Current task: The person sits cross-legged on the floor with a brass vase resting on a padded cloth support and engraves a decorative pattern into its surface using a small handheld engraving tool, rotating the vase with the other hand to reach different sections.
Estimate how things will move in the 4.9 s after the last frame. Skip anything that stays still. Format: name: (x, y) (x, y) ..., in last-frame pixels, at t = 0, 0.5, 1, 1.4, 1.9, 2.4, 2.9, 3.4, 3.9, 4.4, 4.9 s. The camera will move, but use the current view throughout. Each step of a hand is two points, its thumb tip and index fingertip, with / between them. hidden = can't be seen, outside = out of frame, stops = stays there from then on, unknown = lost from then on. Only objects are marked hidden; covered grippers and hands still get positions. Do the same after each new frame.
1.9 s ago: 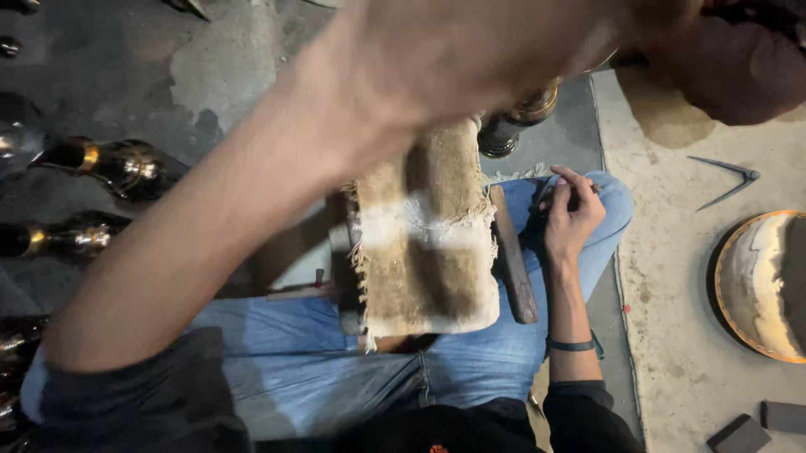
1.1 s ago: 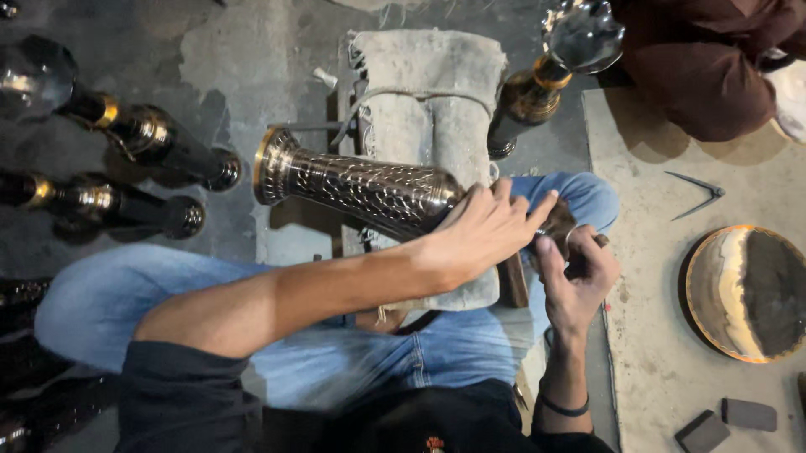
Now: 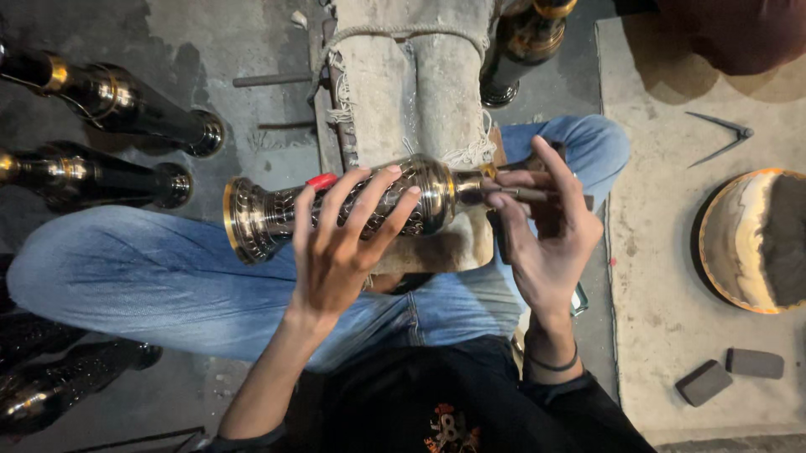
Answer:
black and gold engraved brass vase: (395, 200) (398, 208) (392, 205) (394, 206) (396, 205) (406, 205) (410, 207) (411, 203) (413, 198) (415, 188) (406, 182)
slim handheld engraving tool: (535, 196) (530, 186) (523, 174) (526, 173) (529, 184) (532, 198) (534, 198) (535, 198) (537, 202) (538, 196) (535, 170)
left hand: (388, 219)/(414, 187) (402, 228)/(414, 207) (400, 225)/(416, 209) (393, 224)/(415, 205) (390, 219)/(420, 205) (404, 227)/(425, 200) (421, 234)/(428, 199) (418, 237)/(424, 184) (419, 247)/(414, 163) (428, 236)/(411, 138) (406, 217)/(410, 164)
right hand: (498, 194)/(537, 140) (488, 182)/(505, 150) (475, 176)/(485, 167) (477, 183)/(483, 174) (482, 186)/(486, 177) (487, 198)/(493, 191) (492, 193)/(498, 187) (490, 192)/(501, 189) (492, 193)/(501, 190) (497, 187)/(506, 189) (487, 163)/(499, 158)

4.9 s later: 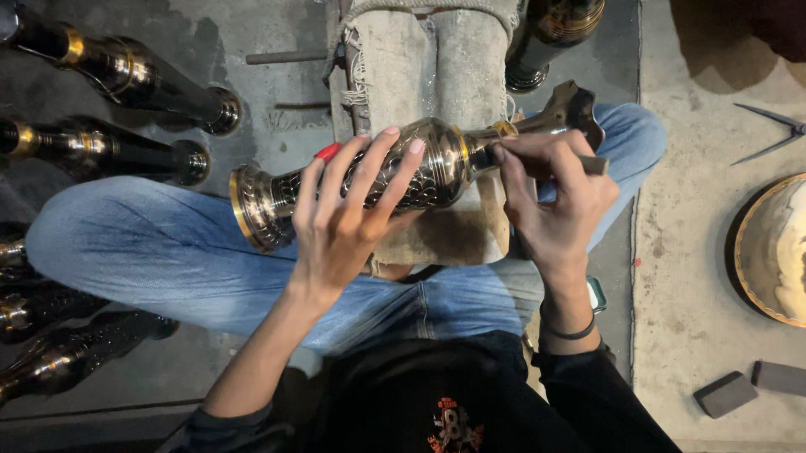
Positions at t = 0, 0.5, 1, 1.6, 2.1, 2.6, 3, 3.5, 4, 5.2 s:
slim handheld engraving tool: (553, 157) (553, 160) (547, 170) (552, 178) (551, 173) (548, 177) (544, 178) (553, 168) (547, 172) (547, 150)
left hand: (412, 204)/(416, 147) (415, 209)/(415, 144) (412, 213)/(415, 143) (422, 222)/(415, 121) (431, 214)/(401, 105) (392, 211)/(414, 150) (410, 207)/(407, 133) (414, 223)/(401, 114) (416, 214)/(403, 151) (418, 211)/(428, 155)
right hand: (501, 149)/(514, 143) (502, 154)/(511, 156) (500, 164)/(507, 163) (504, 166)/(514, 164) (504, 163)/(516, 163) (500, 162)/(511, 164) (498, 163)/(509, 163) (502, 152)/(516, 157) (498, 163)/(507, 162) (499, 138)/(509, 138)

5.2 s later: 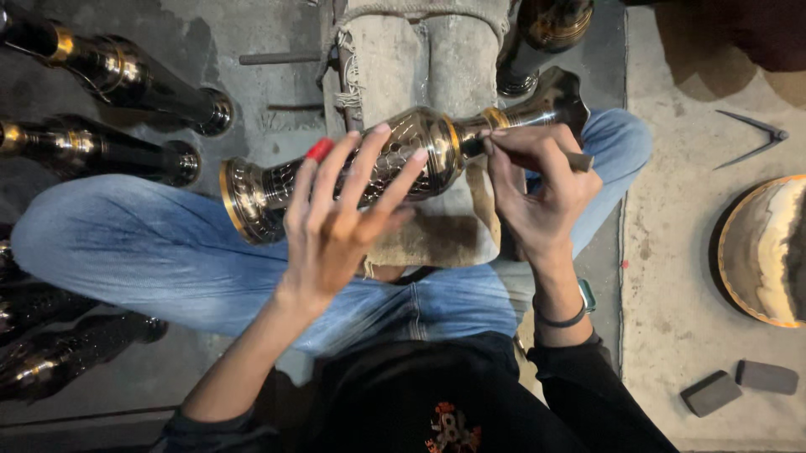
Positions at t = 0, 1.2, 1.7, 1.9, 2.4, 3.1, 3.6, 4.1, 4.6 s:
black and gold engraved brass vase: (403, 155) (402, 147) (400, 145) (403, 148) (403, 195) (403, 195) (400, 195) (395, 189) (390, 192)
slim handheld engraving tool: (539, 151) (539, 145) (538, 156) (536, 177) (562, 184) (540, 187) (533, 176) (532, 175) (594, 184)
left hand: (412, 211)/(423, 154) (402, 197)/(414, 120) (409, 199)/(409, 106) (413, 198)/(400, 90) (403, 247)/(407, 150) (402, 249)/(408, 157) (403, 249)/(406, 155) (404, 247)/(404, 144) (398, 253)/(399, 143)
right hand: (492, 139)/(502, 138) (494, 132)/(503, 128) (493, 144)/(503, 146) (503, 171)/(506, 165) (509, 181)/(523, 164) (490, 180)/(498, 172) (487, 182)/(489, 169) (488, 179)/(489, 171) (535, 172)/(547, 163)

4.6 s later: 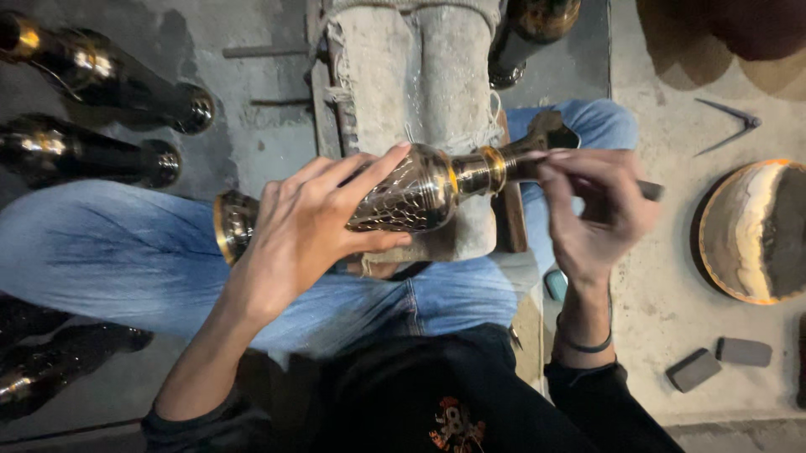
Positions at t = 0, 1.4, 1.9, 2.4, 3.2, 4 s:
slim handheld engraving tool: (601, 177) (585, 170) (585, 170) (585, 184) (590, 137) (591, 158)
left hand: (406, 252)/(405, 140) (426, 227)/(414, 156) (423, 229)/(410, 143) (427, 232)/(410, 133) (404, 217)/(423, 157) (418, 218)/(426, 146)
right hand: (541, 167)/(554, 158) (536, 170)/(544, 156) (538, 167)/(541, 155) (542, 183)/(545, 165) (536, 140)/(543, 118) (541, 163)/(548, 151)

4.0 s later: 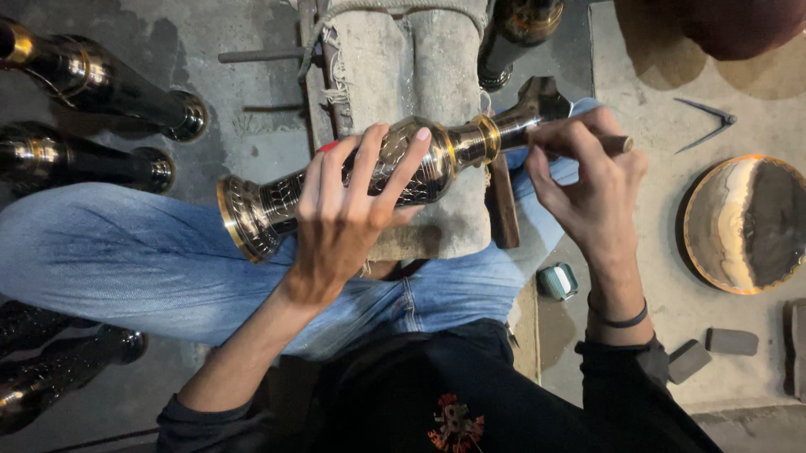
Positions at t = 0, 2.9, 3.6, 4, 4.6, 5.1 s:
slim handheld engraving tool: (581, 141) hidden hidden hidden (569, 156) (554, 146)
left hand: (417, 206)/(426, 132) (424, 200)/(416, 107) (417, 203)/(407, 117) (412, 208)/(406, 111) (402, 202)/(424, 144) (406, 204)/(420, 147)
right hand: (534, 148)/(540, 136) outside unknown

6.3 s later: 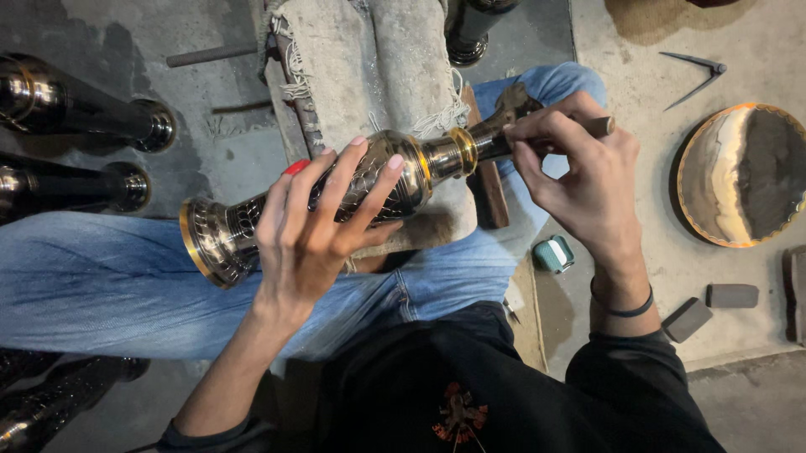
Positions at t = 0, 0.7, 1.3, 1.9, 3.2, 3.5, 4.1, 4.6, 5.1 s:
black and gold engraved brass vase: (365, 181) (364, 179) (362, 173) (363, 164) (366, 163) (368, 164) (367, 159) stops
slim handheld engraving tool: (562, 131) (561, 132) (544, 131) (543, 139) (555, 119) (555, 123) stops
left hand: (402, 217)/(400, 162) (400, 223)/(397, 151) (404, 213)/(388, 134) (402, 209)/(374, 114) (414, 192)/(392, 114) (415, 200)/(394, 138) (419, 198)/(385, 114) (414, 195)/(376, 104) (395, 195)/(397, 138)
right hand: (517, 143)/(515, 131) (516, 142)/(513, 127) (505, 139)/(502, 127) (501, 137)/(500, 127) (512, 124)/(513, 106) (513, 128)/(512, 110) (511, 133)/(513, 121) (514, 132)/(515, 115) (513, 128)/(516, 112)

